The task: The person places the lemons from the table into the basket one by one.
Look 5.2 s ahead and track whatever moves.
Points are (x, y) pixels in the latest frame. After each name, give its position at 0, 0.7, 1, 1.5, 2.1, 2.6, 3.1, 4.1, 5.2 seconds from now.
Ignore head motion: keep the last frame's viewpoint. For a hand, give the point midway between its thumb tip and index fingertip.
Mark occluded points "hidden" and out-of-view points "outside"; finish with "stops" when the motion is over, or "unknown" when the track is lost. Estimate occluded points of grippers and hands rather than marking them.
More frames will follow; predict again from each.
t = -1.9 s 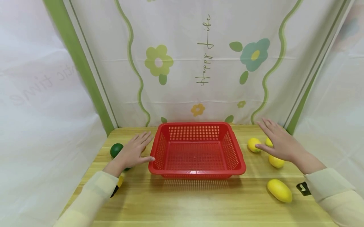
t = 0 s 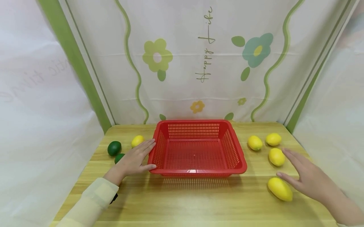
yellow lemon: (280, 189) (280, 189) (280, 189) (278, 187) (278, 187) (277, 187) (279, 180) (274, 154) (258, 138)
right hand: (282, 163) (277, 177) (275, 181) (273, 185) (274, 187) (274, 188) (277, 181) (273, 153) (259, 138)

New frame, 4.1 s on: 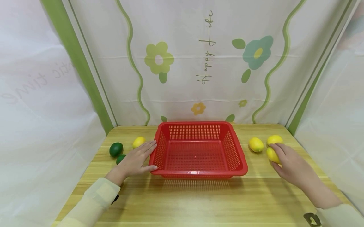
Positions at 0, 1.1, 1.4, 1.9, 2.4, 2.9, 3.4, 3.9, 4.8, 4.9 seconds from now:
yellow lemon: (275, 156) (259, 139) (253, 137) (244, 134) (234, 134) (226, 134) (216, 136) (206, 139) (202, 145) (202, 146)
right hand: (273, 155) (259, 140) (254, 137) (245, 133) (235, 133) (226, 133) (215, 136) (205, 138) (200, 145) (201, 146)

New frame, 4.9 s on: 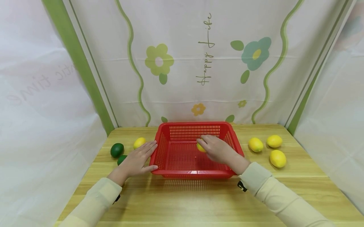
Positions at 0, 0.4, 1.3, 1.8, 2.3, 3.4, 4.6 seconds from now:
yellow lemon: (202, 146) (202, 148) (201, 148) (190, 141) stops
right hand: (201, 147) (201, 149) (201, 150) (203, 149) (205, 148) (233, 137) (267, 140)

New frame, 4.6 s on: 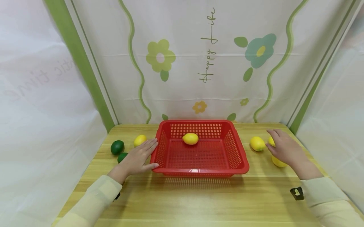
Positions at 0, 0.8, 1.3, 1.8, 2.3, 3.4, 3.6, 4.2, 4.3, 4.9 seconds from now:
yellow lemon: (279, 160) (279, 160) (279, 160) (277, 156) (277, 156) (276, 155) (276, 156) (275, 154) (274, 152) (269, 144)
right hand: (270, 139) (277, 148) (278, 152) (277, 154) (276, 155) (277, 156) (277, 156) (276, 155) (274, 154) (270, 144)

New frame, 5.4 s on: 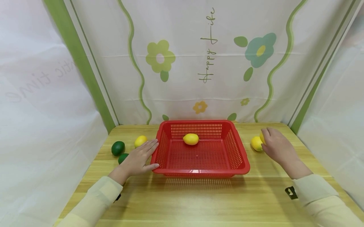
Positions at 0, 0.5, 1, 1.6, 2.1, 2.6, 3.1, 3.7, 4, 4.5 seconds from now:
yellow lemon: (264, 137) (258, 134) (251, 131) (244, 127) (235, 127) (227, 128) (220, 130) (213, 133) (208, 135) hidden
right hand: (266, 139) (261, 134) (253, 131) (243, 128) (235, 128) (226, 129) (219, 132) (211, 136) (206, 137) (203, 140)

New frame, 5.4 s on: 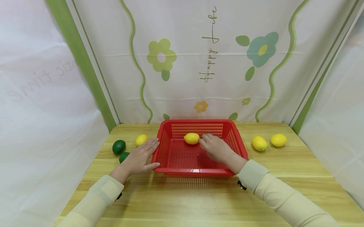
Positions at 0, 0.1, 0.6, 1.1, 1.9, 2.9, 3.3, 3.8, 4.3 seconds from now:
right hand: (202, 145) (202, 145) (202, 146) (204, 145) (206, 144) (220, 137) (230, 133) (242, 133) (248, 132)

